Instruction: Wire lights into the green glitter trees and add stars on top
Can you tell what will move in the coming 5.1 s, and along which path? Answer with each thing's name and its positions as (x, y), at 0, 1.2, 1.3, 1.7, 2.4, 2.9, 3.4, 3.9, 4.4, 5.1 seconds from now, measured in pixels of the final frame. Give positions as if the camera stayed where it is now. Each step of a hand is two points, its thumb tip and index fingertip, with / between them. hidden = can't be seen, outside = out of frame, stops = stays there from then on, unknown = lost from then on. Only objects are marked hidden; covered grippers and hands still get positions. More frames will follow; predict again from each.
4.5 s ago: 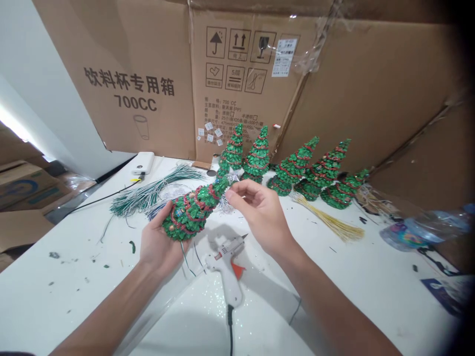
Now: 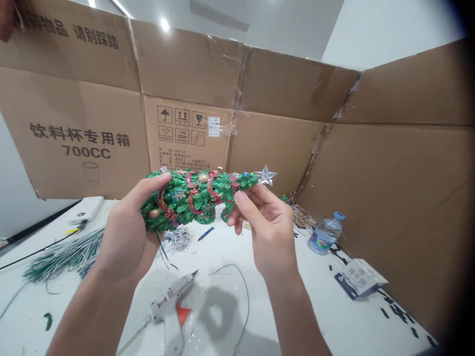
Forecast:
green glitter Christmas tree with clear star: (193, 196) (189, 197) (189, 198) (194, 198) (228, 203) (241, 219) (232, 239) (233, 244) stops
right hand: (234, 192)/(233, 192) (239, 191)/(231, 178) (238, 191)/(231, 177) (241, 187)/(233, 185) (265, 174)/(262, 192) (264, 177)/(261, 191) (242, 183)/(245, 201) (254, 183)/(254, 209) (256, 182)/(255, 208) (264, 188)/(259, 212)

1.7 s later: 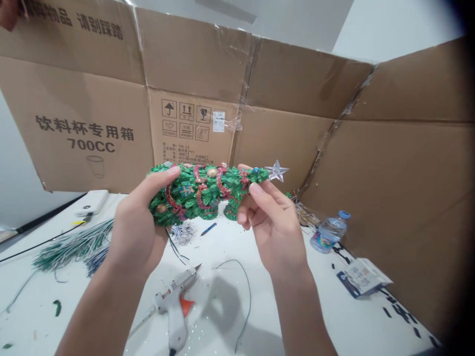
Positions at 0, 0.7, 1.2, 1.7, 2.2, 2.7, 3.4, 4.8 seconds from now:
green glitter Christmas tree with clear star: (200, 192) (234, 198) (247, 214) (238, 234) (240, 239) (240, 240) (242, 237) (249, 232)
left hand: (181, 168)/(182, 168) (214, 184)/(226, 192) (222, 208)/(215, 211) (251, 219)/(244, 188) (255, 225)/(248, 199) (256, 226)/(252, 202) (258, 235)/(261, 216) (259, 238)/(265, 224)
right hand: (249, 181)/(241, 179) (273, 169)/(269, 188) (272, 172)/(269, 187) (249, 178)/(252, 196) (263, 177)/(261, 204) (265, 177)/(263, 204) (274, 183)/(267, 207) (280, 190)/(269, 211)

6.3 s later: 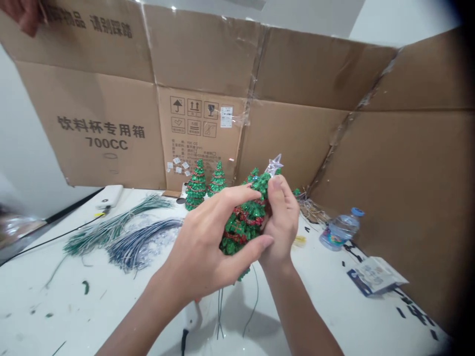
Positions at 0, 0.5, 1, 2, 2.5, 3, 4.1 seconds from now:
green glitter Christmas tree with clear star: (243, 225) (145, 274) (29, 298) (116, 291) (120, 290) (121, 289) (122, 283)
white hot glue gun with orange trigger: (191, 312) (191, 312) (191, 280) (188, 281) (189, 281) (185, 279) (182, 276)
left hand: (263, 235)/(259, 197) (148, 264)/(130, 233) (57, 295)/(45, 268) (128, 296)/(132, 257) (131, 292)/(140, 256) (130, 292)/(137, 257) (129, 289)/(136, 262)
right hand: (272, 175)/(268, 197) (211, 219)/(211, 229) (194, 291)/(202, 280) (177, 293)/(178, 299) (175, 294)/(178, 302) (172, 290)/(179, 307) (171, 286)/(179, 323)

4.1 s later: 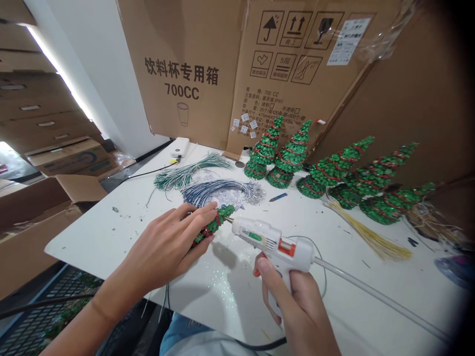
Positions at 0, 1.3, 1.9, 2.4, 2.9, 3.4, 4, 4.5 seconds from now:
green glitter Christmas tree with clear star: (206, 227) (203, 220) (164, 140) (231, 134) (350, 123) (370, 168) (391, 179) (409, 183)
white hot glue gun with orange trigger: (274, 248) (277, 247) (272, 248) (254, 224) hidden hidden hidden hidden
left hand: (211, 235)/(217, 214) (209, 226)/(213, 207) (167, 115)/(131, 84) unknown
right hand: (259, 252)/(260, 287) (265, 251)/(255, 252) (260, 247)/(263, 247) (238, 226)/(250, 214) (329, 168)/(282, 183) (384, 188)/(315, 145) (416, 188)/(319, 151) (427, 191)/(327, 151)

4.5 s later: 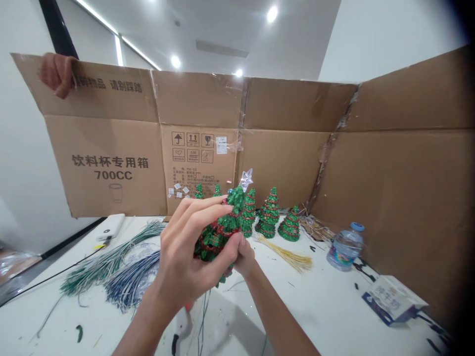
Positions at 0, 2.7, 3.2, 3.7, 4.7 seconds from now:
green glitter Christmas tree with clear star: (222, 234) (221, 236) (221, 237) (220, 234) (207, 255)
left hand: (233, 231)/(233, 212) (234, 236)/(234, 217) (235, 236)/(235, 212) (230, 234)/(222, 205) (193, 213)/(196, 202)

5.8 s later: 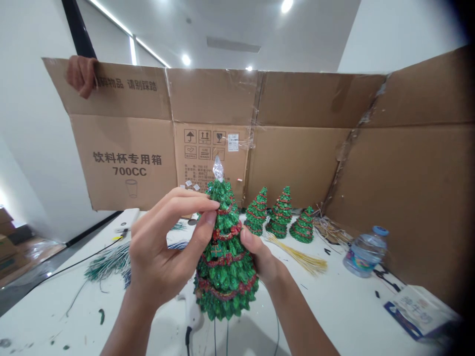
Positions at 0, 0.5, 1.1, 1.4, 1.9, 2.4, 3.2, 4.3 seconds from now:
left hand: (210, 212)/(222, 210) (210, 212)/(223, 209) (211, 211)/(218, 207) (209, 211)/(206, 205) (203, 215)/(205, 217) (200, 217)/(203, 222) (195, 220)/(202, 229) (195, 220)/(201, 228)
right hand: (238, 229)/(201, 239) (237, 227)/(205, 229) (238, 227)/(202, 234) (240, 228)/(202, 234) (233, 233)/(207, 229) (230, 244)/(220, 240) (227, 243)/(222, 242) (225, 244)/(222, 245)

